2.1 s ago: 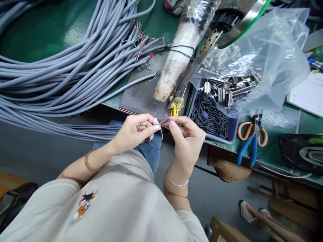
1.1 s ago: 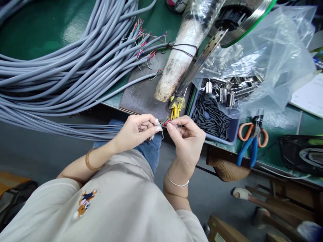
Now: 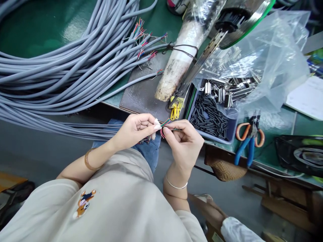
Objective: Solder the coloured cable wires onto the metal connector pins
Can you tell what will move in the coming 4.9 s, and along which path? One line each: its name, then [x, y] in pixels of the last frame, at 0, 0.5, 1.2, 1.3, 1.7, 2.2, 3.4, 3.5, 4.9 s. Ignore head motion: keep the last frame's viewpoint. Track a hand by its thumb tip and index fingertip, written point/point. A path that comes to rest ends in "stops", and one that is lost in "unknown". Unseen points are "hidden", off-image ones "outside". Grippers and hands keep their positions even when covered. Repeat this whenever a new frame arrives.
grey cable with coloured wire ends: [158, 126] [158, 125] [156, 136] [156, 136] [158, 133] [157, 133] [154, 123] [155, 125] [145, 122]
left hand: [169, 132]/[158, 129] [169, 130]/[158, 131] [160, 141]/[162, 139] [159, 140]/[162, 139] [163, 134]/[157, 141] [166, 134]/[155, 139] [160, 128]/[155, 123] [162, 132]/[157, 125] [152, 123]/[142, 121]
right hand: [164, 127]/[163, 127] [163, 130]/[160, 131] [199, 141]/[183, 134] [195, 138]/[182, 135] [171, 130]/[167, 127] [161, 130]/[159, 129] [160, 129]/[161, 132] [161, 129]/[161, 133] [228, 97]/[233, 103]

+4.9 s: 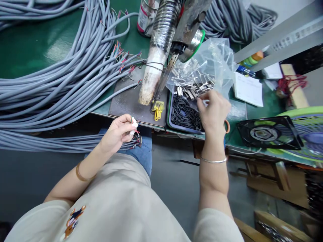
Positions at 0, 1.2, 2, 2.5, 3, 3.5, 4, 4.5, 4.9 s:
grey cable with coloured wire ends: [134, 125] [144, 125] [143, 119] [142, 115] [143, 114] [142, 116] [142, 117] stops
metal multi-pin connector: hidden [152, 126] [155, 119] [155, 114] [156, 113] [154, 112] [154, 115] stops
thin silver solder wire: hidden hidden [168, 100] [166, 98] [166, 97] [165, 97] [165, 96] [175, 106] [167, 98]
left hand: [140, 124]/[132, 124] [152, 126]/[144, 126] [155, 122]/[144, 122] [151, 116]/[146, 118] [152, 116]/[145, 118] [149, 114]/[146, 119] [150, 117]/[147, 120] [158, 121]/[145, 120] [153, 119]/[145, 120]
right hand: [196, 98]/[200, 102] [153, 131]/[156, 136] [156, 126]/[159, 129] [155, 119]/[157, 122] [155, 120]/[157, 122] [153, 118]/[156, 121] [152, 122]/[154, 124] [182, 123]/[194, 117] [154, 126]/[156, 126]

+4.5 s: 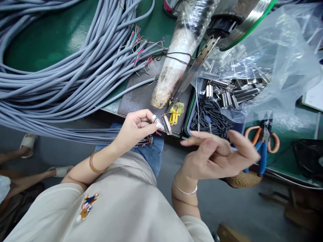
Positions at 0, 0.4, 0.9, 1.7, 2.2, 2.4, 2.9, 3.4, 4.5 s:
metal multi-pin connector: [166, 124] [166, 121] [166, 117] [165, 119] [164, 119] [166, 118] [167, 115] [167, 116] [165, 117]
thin silver solder wire: [198, 113] [187, 99] [185, 99] [186, 97] [183, 100] [185, 99] [182, 99] stops
left hand: [170, 129]/[155, 125] [165, 125]/[156, 125] [159, 119]/[156, 124] [159, 119]/[156, 124] [159, 123]/[156, 125] [159, 121]/[158, 124] stops
right hand: [203, 136]/[225, 133] [166, 132]/[168, 134] [167, 127]/[168, 130] [165, 127]/[165, 131] [168, 125]/[170, 130] [166, 126]/[168, 130] [165, 123]/[168, 125] [164, 123]/[168, 127] [163, 124]/[166, 129]

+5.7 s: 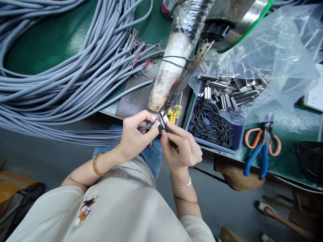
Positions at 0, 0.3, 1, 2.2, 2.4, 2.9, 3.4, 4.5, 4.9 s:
grey cable with coloured wire ends: [150, 125] [151, 131] [148, 140] [146, 145] [146, 145] [150, 152] [150, 137] [149, 141] [148, 134]
metal multi-pin connector: [163, 122] [166, 127] [166, 138] [165, 145] [165, 145] [162, 150] [159, 139] [163, 137] [160, 136]
thin silver solder wire: [181, 101] [184, 101] [188, 107] hidden hidden hidden [197, 128] [186, 118] [182, 115]
left hand: [157, 123]/[155, 127] [158, 132]/[155, 134] [158, 144]/[151, 138] [155, 154]/[151, 147] [154, 155]/[152, 149] [158, 160]/[153, 153] [155, 145]/[153, 140] [160, 145]/[157, 143] [156, 134]/[147, 131]
right hand: [160, 132]/[162, 135] [169, 132]/[171, 135] [163, 145]/[166, 153] [164, 151]/[167, 158] [165, 153]/[168, 159] [160, 140]/[165, 147] [181, 156]/[183, 145] [165, 141]/[166, 145] [176, 151]/[184, 152]

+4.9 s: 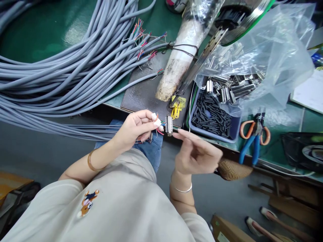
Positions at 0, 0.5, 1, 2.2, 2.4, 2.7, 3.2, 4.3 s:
grey cable with coloured wire ends: [156, 124] [159, 125] [159, 120] [159, 111] stops
metal multi-pin connector: [169, 125] [169, 126] [169, 119] [171, 110] [170, 109] [171, 109] [171, 108] [173, 107]
thin silver solder wire: [191, 104] hidden hidden [185, 96] [184, 96] [184, 96] [184, 96] hidden
left hand: [166, 123]/[154, 122] [175, 133]/[160, 126] [172, 125]/[157, 121] [165, 113]/[161, 115] [165, 111]/[161, 113] [164, 112]/[163, 114] [165, 110]/[162, 114] [167, 110]/[164, 114]
right hand: [184, 139]/[193, 139] [165, 133]/[166, 135] [169, 129]/[172, 130] [171, 119]/[173, 124] [170, 119]/[173, 124] [171, 118]/[173, 123] [169, 117]/[172, 120] [170, 114]/[172, 118]

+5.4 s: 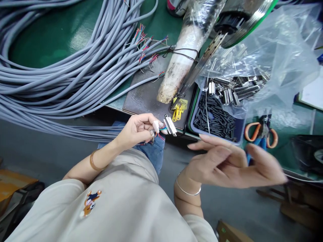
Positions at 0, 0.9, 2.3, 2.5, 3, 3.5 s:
grey cable with coloured wire ends: [155, 128] [160, 121] [161, 111] [163, 116] [159, 118] [160, 116]
metal multi-pin connector: [170, 125] [169, 117] [173, 109] [174, 116] [169, 117] [169, 115]
thin silver solder wire: [207, 111] hidden hidden [193, 96] [190, 103] hidden
left hand: [157, 136]/[155, 131] [169, 126]/[161, 123] [178, 113]/[163, 115] [179, 122]/[164, 119] [175, 124]/[161, 120] [176, 117]/[162, 118]
right hand: [171, 134]/[177, 128] [172, 127]/[174, 130] [172, 118]/[174, 120] [179, 119]/[180, 121] [187, 124]/[189, 124] [171, 124]/[173, 126]

